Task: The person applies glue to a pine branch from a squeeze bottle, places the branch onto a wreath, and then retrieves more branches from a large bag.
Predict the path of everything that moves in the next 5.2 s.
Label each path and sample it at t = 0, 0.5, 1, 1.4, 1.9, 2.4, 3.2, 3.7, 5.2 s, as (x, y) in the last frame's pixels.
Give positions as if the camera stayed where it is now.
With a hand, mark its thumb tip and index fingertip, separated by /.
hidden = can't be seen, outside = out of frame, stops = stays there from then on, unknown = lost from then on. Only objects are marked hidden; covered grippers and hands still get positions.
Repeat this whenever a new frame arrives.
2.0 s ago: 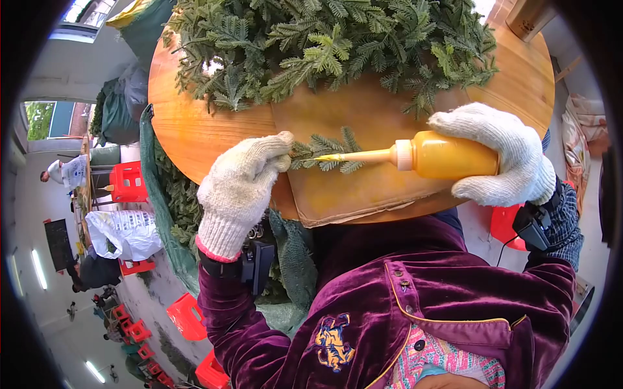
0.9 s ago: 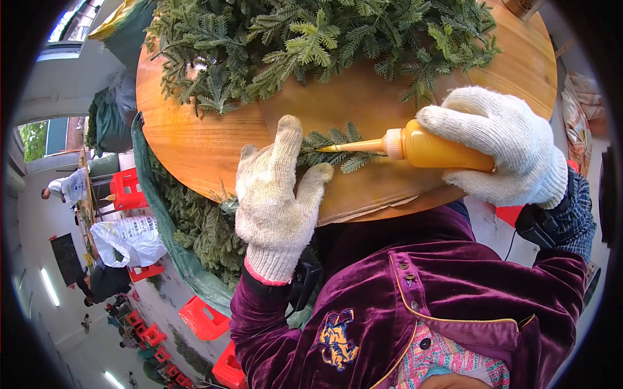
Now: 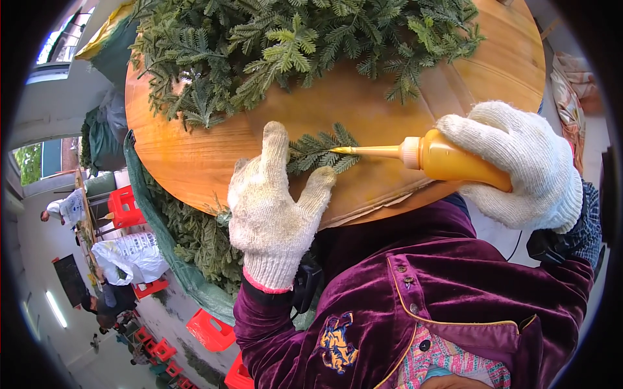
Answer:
yellow glue squeeze bottle: (452, 158) (471, 165) (479, 164) (486, 135) (466, 118) (466, 129) (448, 149) (467, 156) (422, 169)
small pine sprig: (321, 152) (323, 151) (324, 149) (279, 164) hidden hidden hidden hidden hidden
small pine sprig: hidden hidden hidden hidden hidden hidden (320, 170) (328, 166) (310, 158)
left hand: (319, 175)/(273, 129) (317, 175)/(274, 127) (311, 173)/(274, 127) (248, 181)/(231, 157) (176, 194)/(153, 177) (166, 70)/(164, 45) (291, 193)/(290, 171) (308, 195)/(298, 163) (322, 178)/(265, 153)
right hand: (484, 172)/(448, 122) (497, 187)/(476, 135) (498, 189)/(484, 135) (500, 168)/(487, 101) (497, 141)/(454, 80) (501, 157)/(452, 85) (466, 200)/(448, 102) (472, 213)/(471, 127) (438, 201)/(422, 131)

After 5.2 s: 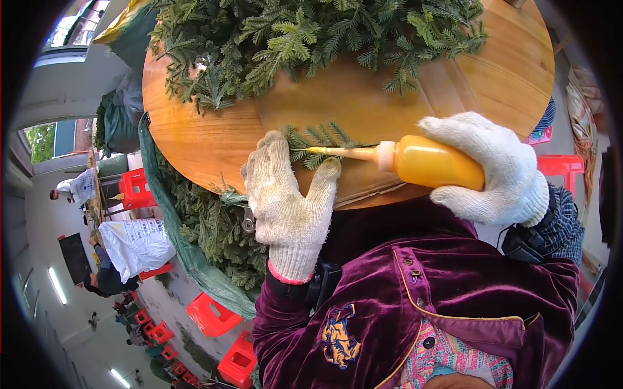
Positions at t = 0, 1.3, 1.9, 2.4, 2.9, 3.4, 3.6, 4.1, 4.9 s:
yellow glue squeeze bottle: (428, 162) (438, 161) (459, 164) (467, 171) (479, 167) (476, 122) (465, 122) (468, 122) (458, 126)
small pine sprig: (319, 146) (321, 144) (318, 145) (314, 146) (331, 140) hidden hidden hidden hidden
small pine sprig: hidden hidden hidden hidden hidden hidden hidden (178, 116) (306, 133)
left hand: (330, 167)/(276, 139) (332, 168)/(281, 139) (327, 169)/(279, 141) (318, 170)/(275, 145) (321, 154)/(297, 110) (202, 223)/(179, 212) (191, 188)/(162, 174) (189, 138)/(167, 119) (287, 170)/(226, 138)
right hand: (443, 196)/(430, 125) (476, 192)/(436, 129) (492, 196)/(465, 133) (490, 203)/(473, 141) (491, 204)/(483, 134) (496, 156)/(471, 82) (486, 154)/(459, 87) (488, 158)/(462, 87) (472, 170)/(460, 92)

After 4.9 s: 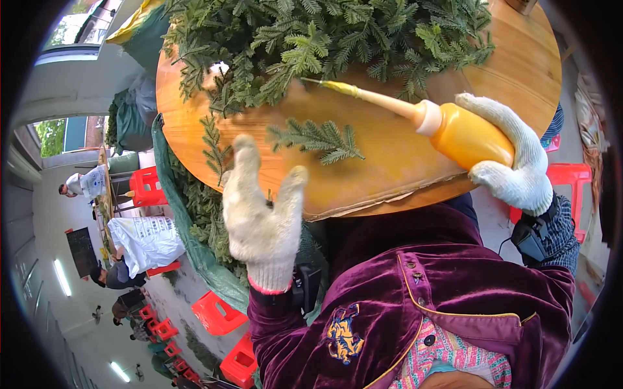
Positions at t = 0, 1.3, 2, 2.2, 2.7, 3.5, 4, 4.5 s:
yellow glue squeeze bottle: (463, 135) (425, 164) (437, 162) (432, 175) (431, 159) (455, 169) (465, 177) (471, 181)
small pine sprig: (317, 140) (338, 129) (346, 128) (344, 139) (343, 123) stops
left hand: (299, 175)/(240, 143) (345, 157)/(285, 115) (352, 154)/(296, 109) (353, 164)/(304, 123) (354, 150)/(300, 111) (356, 150)/(299, 114) (352, 146)/(295, 114) (349, 146)/(295, 113)
right hand: (476, 178)/(466, 102) (440, 198)/(427, 134) (453, 198)/(441, 132) (448, 201)/(440, 151) (443, 188)/(423, 135) (472, 199)/(451, 142) (480, 205)/(464, 150) (483, 211)/(475, 156)

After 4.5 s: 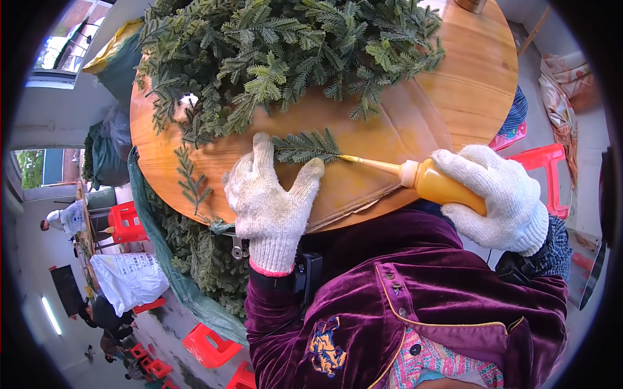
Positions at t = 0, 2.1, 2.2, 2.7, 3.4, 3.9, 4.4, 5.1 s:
yellow glue squeeze bottle: (441, 184) (450, 154) (452, 152) (452, 149) (440, 176) (409, 165) (398, 179) (389, 188)
thin pine sprig: (192, 179) (192, 179) (192, 179) (204, 186) (299, 180) stops
left hand: (315, 167)/(259, 139) (167, 273)/(150, 255) (163, 262)/(145, 244) (199, 199)/(197, 181) (289, 206)/(281, 174) (299, 204)/(251, 172) (292, 204)/(221, 183) (304, 205)/(246, 174)
right hand: (458, 211)/(441, 158) (464, 181)/(451, 120) (465, 178)/(450, 118) (470, 169)/(449, 114) (454, 216)/(440, 139) (429, 203)/(406, 129) (414, 208)/(393, 147) (409, 221)/(386, 158)

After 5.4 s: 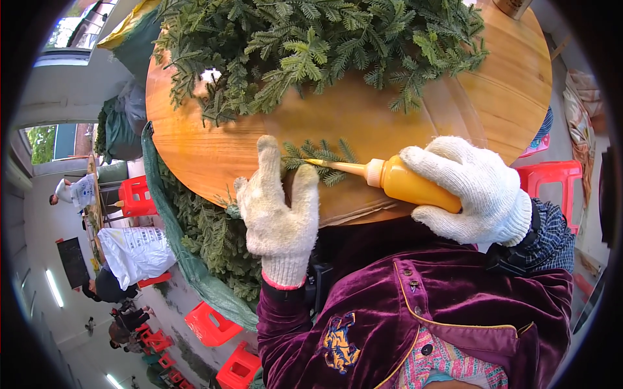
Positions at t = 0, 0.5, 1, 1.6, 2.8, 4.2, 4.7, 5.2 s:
yellow glue squeeze bottle: (411, 181) (408, 181) (400, 176) hidden (476, 189) hidden (461, 144) (399, 169)
light-tipped pine sprig: hidden hidden hidden hidden hidden (231, 148) (279, 156) (292, 159)
left hand: (315, 177)/(263, 146) (316, 176)/(268, 143) (320, 180)/(273, 145) (326, 180)/(273, 145) (315, 171)/(275, 139) (232, 171)/(205, 151) (282, 202)/(275, 170) (284, 203)/(302, 174)

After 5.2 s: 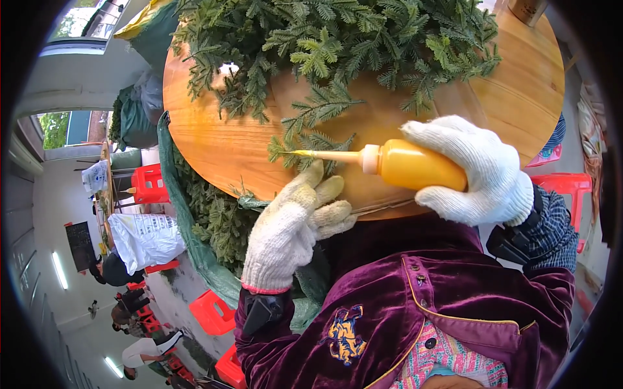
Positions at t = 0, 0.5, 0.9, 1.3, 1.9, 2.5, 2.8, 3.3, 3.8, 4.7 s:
yellow glue squeeze bottle: (412, 165) (413, 149) (399, 149) (396, 152) (394, 154) (392, 152) (398, 151) (434, 154) (447, 140) (474, 122)
light-tipped pine sprig: (310, 152) (309, 147) (308, 147) (310, 147) (314, 147) (315, 144) (315, 144) (319, 148) (315, 147) (312, 136)
left hand: (300, 193)/(318, 167) (298, 177)/(320, 171) (298, 173)/(321, 168) (298, 172)/(251, 146) (315, 162)/(264, 136) (314, 161)/(277, 144) (314, 161)/(286, 152) (315, 163)/(287, 155) (310, 165)/(282, 154) (267, 171)/(253, 158)
right hand: (427, 199)/(416, 127) (430, 176)/(409, 112) (419, 173)/(395, 116) (418, 177)/(389, 124) (418, 179)/(385, 127) (421, 176)/(385, 125) (431, 177)/(391, 124) (464, 176)/(426, 121) (476, 162)/(435, 112) (486, 144)/(465, 88)

